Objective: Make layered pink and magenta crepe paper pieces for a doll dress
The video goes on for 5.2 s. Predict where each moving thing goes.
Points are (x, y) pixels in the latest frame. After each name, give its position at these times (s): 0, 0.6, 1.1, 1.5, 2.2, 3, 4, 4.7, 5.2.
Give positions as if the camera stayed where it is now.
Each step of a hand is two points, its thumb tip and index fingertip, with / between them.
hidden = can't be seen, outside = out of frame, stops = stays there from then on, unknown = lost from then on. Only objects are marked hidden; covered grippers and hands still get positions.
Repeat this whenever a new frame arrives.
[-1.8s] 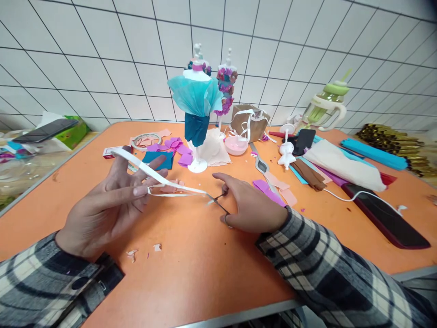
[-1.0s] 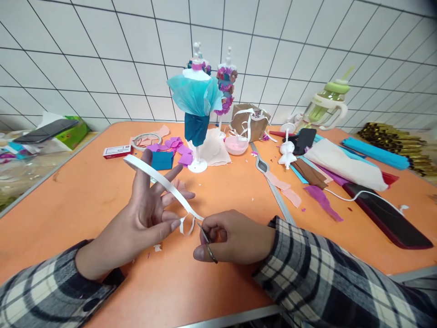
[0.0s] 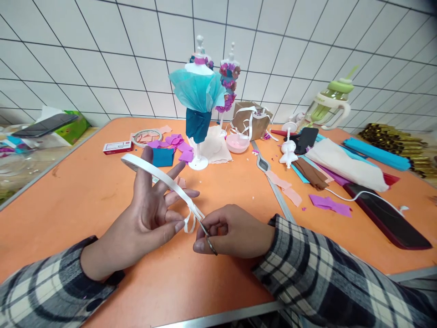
white double-sided tape roll: (146, 170) (143, 168) (147, 169) (147, 170) (147, 173) (150, 173) (132, 169) (90, 155) (117, 156)
small metal scissors: (206, 234) (208, 233) (203, 234) (201, 235) (203, 237) (204, 239) (205, 231) (216, 204) (227, 190)
left hand: (188, 227)/(148, 143) (187, 202)/(142, 143) (188, 200)/(149, 146) (187, 201)/(144, 146) (183, 197)/(147, 147) (184, 197)/(153, 149) (181, 197)/(136, 141) (146, 169)/(95, 130) (152, 173)/(127, 134)
right hand: (188, 257)/(200, 250) (189, 253)/(201, 248) (190, 250)/(203, 250) (188, 249)/(204, 247) (186, 253)/(201, 250) (184, 258)/(202, 254) (186, 244)/(190, 242) (201, 212)/(206, 200) (225, 208)/(226, 186)

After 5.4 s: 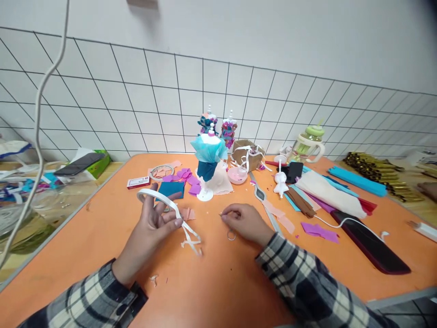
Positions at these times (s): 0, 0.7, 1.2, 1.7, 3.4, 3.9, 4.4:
white double-sided tape roll: (158, 200) (163, 205) (163, 204) (159, 204) hidden (147, 210) (147, 210)
long pink crepe paper strip: (279, 216) (279, 216) (279, 216) (279, 216) (279, 216) (279, 216) (252, 224)
left hand: (184, 215)/(163, 180) (189, 224)/(166, 186) stops
right hand: (221, 217)/(220, 219) (192, 231)/(192, 233) (190, 233)/(188, 236) (190, 237)/(186, 241) (394, 233)/(431, 211) (303, 227)/(308, 202) (242, 243)/(229, 232)

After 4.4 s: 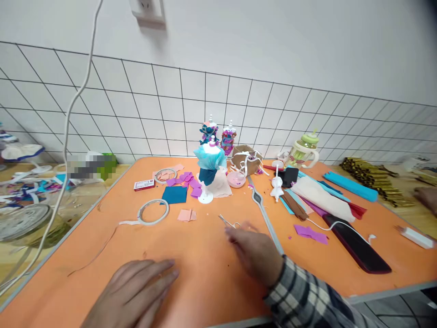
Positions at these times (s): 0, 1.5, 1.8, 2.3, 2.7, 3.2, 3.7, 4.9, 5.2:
long pink crepe paper strip: (249, 227) (214, 263) stops
narrow white tape strip: hidden (241, 247) (210, 244) (191, 221) (210, 208) (201, 216) (199, 217) (210, 223) (212, 223)
left hand: (157, 289)/(178, 269) (202, 304)/(208, 270) (179, 297)/(193, 285) (183, 219)/(193, 226) (200, 216)/(201, 221) (200, 221)/(201, 226) (202, 218)/(203, 223) (209, 229)/(211, 234) (205, 230)/(211, 226)
right hand: (240, 244)/(228, 233) (239, 248)/(233, 246) (207, 251)/(204, 249) (212, 225)/(196, 214) (216, 217)/(204, 210) (213, 224)/(200, 219) (215, 227)/(200, 217) (208, 227)/(208, 220) (214, 222)/(211, 220)

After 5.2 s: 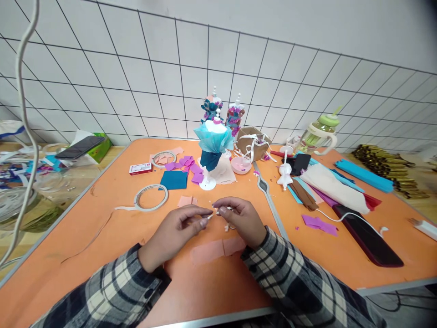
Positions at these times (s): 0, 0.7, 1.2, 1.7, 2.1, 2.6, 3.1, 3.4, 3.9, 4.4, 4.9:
long pink crepe paper strip: (217, 250) (217, 250) (217, 250) (217, 250) (217, 250) (205, 256) (203, 257) (205, 258) (206, 260) (208, 256) (205, 258)
narrow white tape strip: (214, 212) (210, 227) (211, 223) (212, 227) (214, 230) (203, 256) (205, 255) (202, 252) stops
left hand: (206, 220)/(213, 215) (205, 219)/(206, 220) (201, 212)/(201, 214) (210, 219)/(208, 222) (188, 220)/(188, 215) (191, 294)/(199, 264) (192, 294)/(196, 268) (190, 293)/(195, 268) (187, 288)/(196, 265) (190, 292)/(197, 265) (183, 302)/(193, 274)
right hand: (217, 211)/(213, 208) (211, 224)/(206, 222) (211, 221)/(208, 213) (208, 228)/(202, 211) (213, 232)/(215, 222) (204, 255)/(206, 241) (201, 258)/(206, 239) (202, 253)/(202, 240) (201, 253)/(200, 244) (213, 246)/(210, 241) (213, 247)/(215, 242)

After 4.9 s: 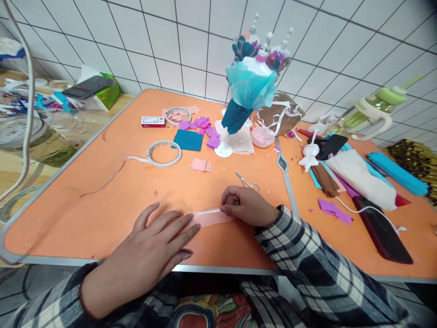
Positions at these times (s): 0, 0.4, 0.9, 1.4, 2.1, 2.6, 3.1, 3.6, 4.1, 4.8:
long pink crepe paper strip: (212, 219) (210, 219) (210, 219) (210, 218) (211, 217) (213, 216) (214, 215) (211, 215) (211, 216) (235, 211)
left hand: (191, 250)/(201, 229) (184, 252)/(199, 231) (182, 256)/(198, 232) (181, 255)/(197, 230) (181, 257)/(197, 227) (181, 257)/(196, 227) (179, 257)/(193, 228) (179, 257)/(194, 228) (174, 258)/(191, 229) (179, 259)/(192, 230)
right hand: (221, 210)/(224, 206) (223, 210)/(224, 207) (227, 208)/(227, 207) (231, 206)/(228, 203) (231, 205)/(230, 202) (233, 203)/(237, 200) (237, 201)/(244, 200) (239, 196)/(241, 197) (248, 199)/(245, 201) (187, 219)/(189, 221)

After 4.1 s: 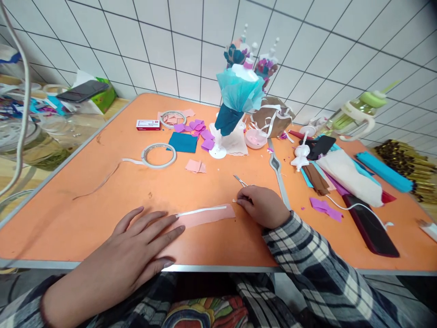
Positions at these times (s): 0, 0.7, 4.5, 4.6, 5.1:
long pink crepe paper strip: (206, 216) (228, 210) (196, 230) (205, 229) (211, 224)
narrow white tape strip: (202, 210) hidden (208, 224) (202, 219) (207, 215)
right hand: (242, 199)/(240, 201) (181, 219)/(183, 222) (227, 234)/(214, 228) (231, 229)/(218, 220) (237, 224)/(226, 216)

